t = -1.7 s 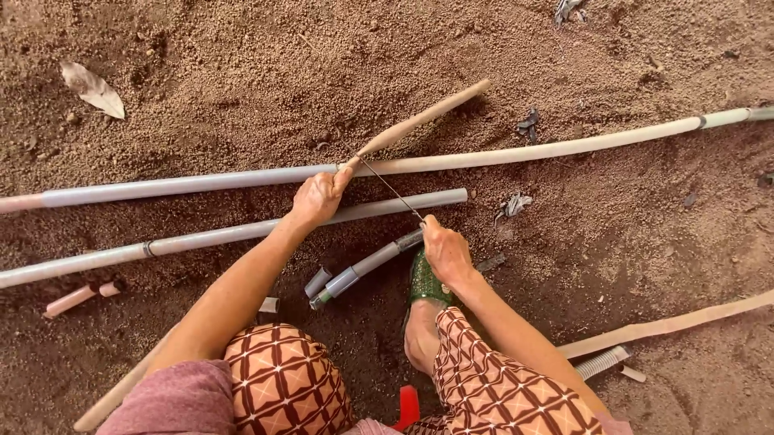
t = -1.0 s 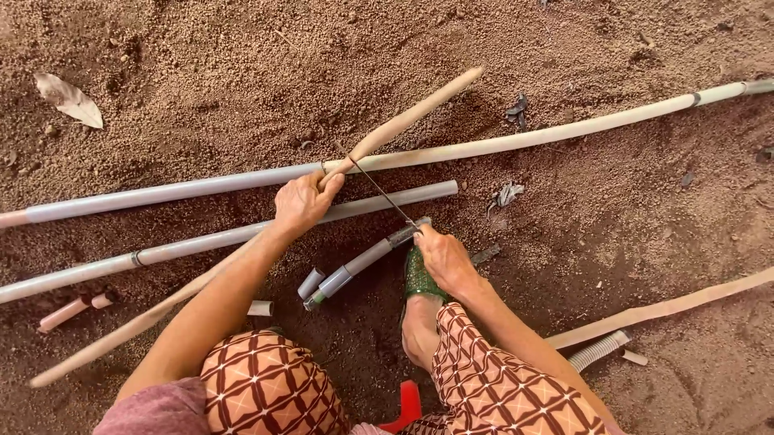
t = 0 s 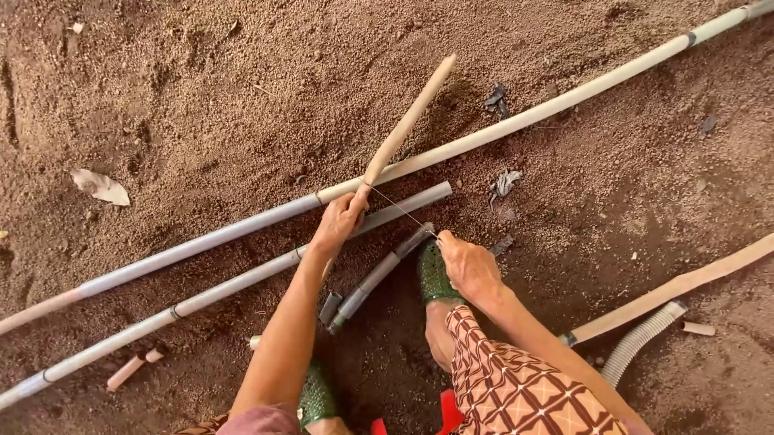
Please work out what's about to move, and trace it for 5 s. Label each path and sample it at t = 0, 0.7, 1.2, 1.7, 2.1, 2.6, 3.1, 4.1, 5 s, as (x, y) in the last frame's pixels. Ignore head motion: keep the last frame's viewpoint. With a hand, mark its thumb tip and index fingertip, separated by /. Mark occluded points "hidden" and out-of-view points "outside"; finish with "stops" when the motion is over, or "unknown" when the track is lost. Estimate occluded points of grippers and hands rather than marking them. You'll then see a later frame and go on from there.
thin dark saw blade: (400, 209) (392, 200) stops
right hand: (446, 249)/(447, 254) (437, 224)/(435, 237) (429, 225)/(435, 238) (424, 232)/(427, 238) (431, 235)/(431, 242) stops

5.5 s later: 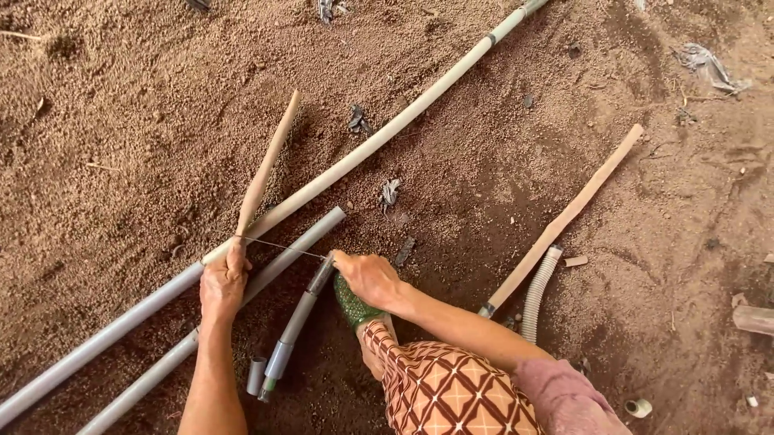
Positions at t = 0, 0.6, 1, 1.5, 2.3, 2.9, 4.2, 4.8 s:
left hand: (237, 245)/(251, 271) (238, 240)/(255, 267) (242, 241)/(257, 268) (245, 242)/(261, 268) (246, 242)/(259, 268) (253, 252)/(242, 266) stops
right hand: (342, 265)/(334, 261) (339, 267)/(340, 274) (342, 258)/(341, 267) (330, 259)/(333, 268) (322, 255)/(323, 264) (300, 251)/(305, 256) (325, 263)/(329, 270) (302, 255)/(310, 263)

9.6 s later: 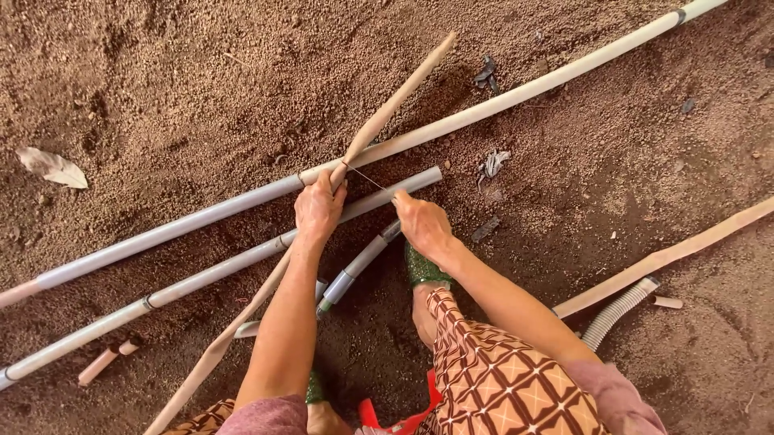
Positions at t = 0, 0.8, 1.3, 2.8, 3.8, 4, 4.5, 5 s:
right hand: (394, 204)/(400, 213) (410, 218)/(411, 224) (407, 215)/(409, 223) (399, 205)/(403, 212) (392, 200)/(394, 204) (401, 206)/(399, 200) (409, 212)/(408, 215) (409, 211)/(411, 215)

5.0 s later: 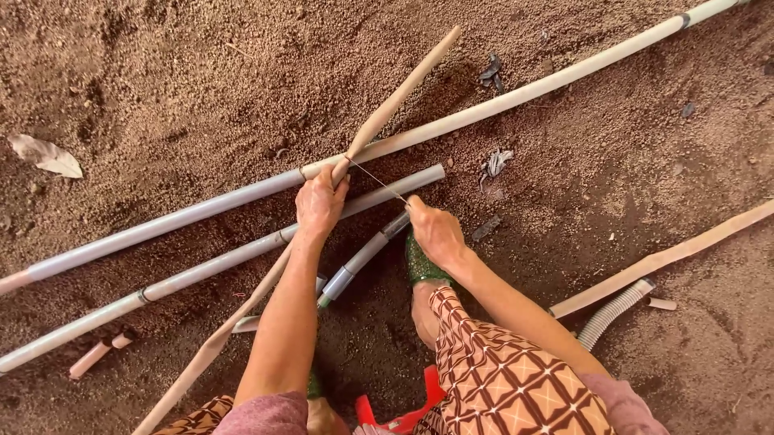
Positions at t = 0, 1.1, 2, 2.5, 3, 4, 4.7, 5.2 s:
thin dark saw blade: (377, 180) (375, 177) (381, 181) (378, 179) (374, 178) (367, 176) stops
right hand: (410, 211)/(411, 215) (409, 208)/(410, 215) (417, 215)/(415, 219) (417, 209)/(415, 216) (407, 207)/(404, 205) (389, 199)/(392, 206) (389, 189)/(391, 198) (386, 194)/(388, 200)

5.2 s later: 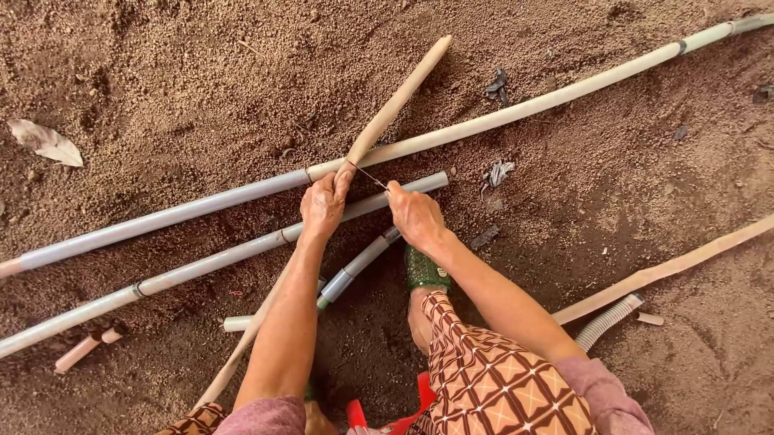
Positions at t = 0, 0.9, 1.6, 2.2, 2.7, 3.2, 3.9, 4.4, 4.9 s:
right hand: (390, 197)/(391, 203) (414, 212)/(417, 220) (390, 196)/(391, 200) (397, 201)/(399, 207) (404, 207)/(405, 213) (416, 212)/(417, 220) (397, 201)/(400, 207) stops

